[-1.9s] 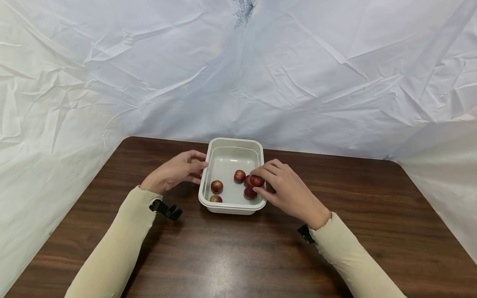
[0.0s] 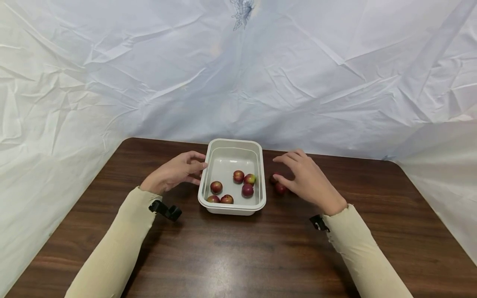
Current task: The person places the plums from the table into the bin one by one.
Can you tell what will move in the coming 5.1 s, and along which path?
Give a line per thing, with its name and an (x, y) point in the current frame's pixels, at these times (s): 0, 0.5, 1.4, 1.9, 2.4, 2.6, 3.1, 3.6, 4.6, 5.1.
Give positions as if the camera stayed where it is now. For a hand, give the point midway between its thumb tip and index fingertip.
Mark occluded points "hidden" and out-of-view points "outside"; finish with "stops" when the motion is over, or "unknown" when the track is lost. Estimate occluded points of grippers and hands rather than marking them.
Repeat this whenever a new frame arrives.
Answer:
red and yellow plum: (280, 189) (280, 189) (280, 189) (279, 187) (281, 187) (281, 186) (283, 185) (284, 180) (284, 172) (283, 170)
right hand: (275, 169) (278, 171) (277, 182) (280, 188) (281, 189) (281, 188) (283, 187) (283, 183) (281, 173) (280, 170)

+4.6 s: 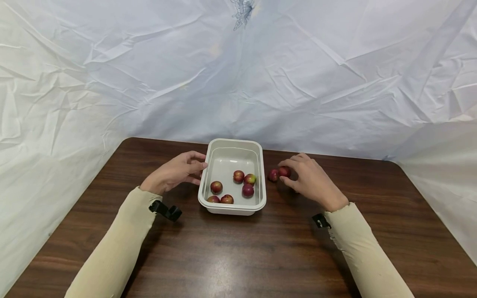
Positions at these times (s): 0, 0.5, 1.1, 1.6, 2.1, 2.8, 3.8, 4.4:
red and yellow plum: (284, 172) (283, 170) (280, 170) (275, 172) (270, 174) (265, 177) (256, 182) (254, 185)
right hand: (282, 173) (280, 170) (277, 170) (271, 173) (267, 175) (262, 177) (252, 186) (251, 188)

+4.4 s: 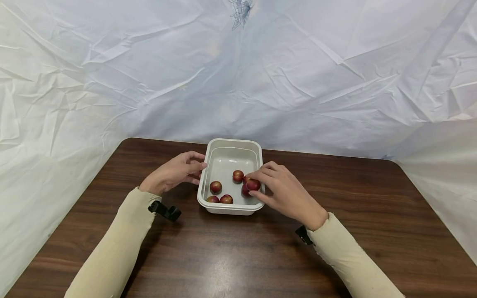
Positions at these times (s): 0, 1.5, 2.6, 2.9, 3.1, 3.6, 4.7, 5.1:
red and yellow plum: (253, 185) (244, 201) stops
right hand: (250, 188) (267, 171) (272, 173) (271, 178) (270, 179) stops

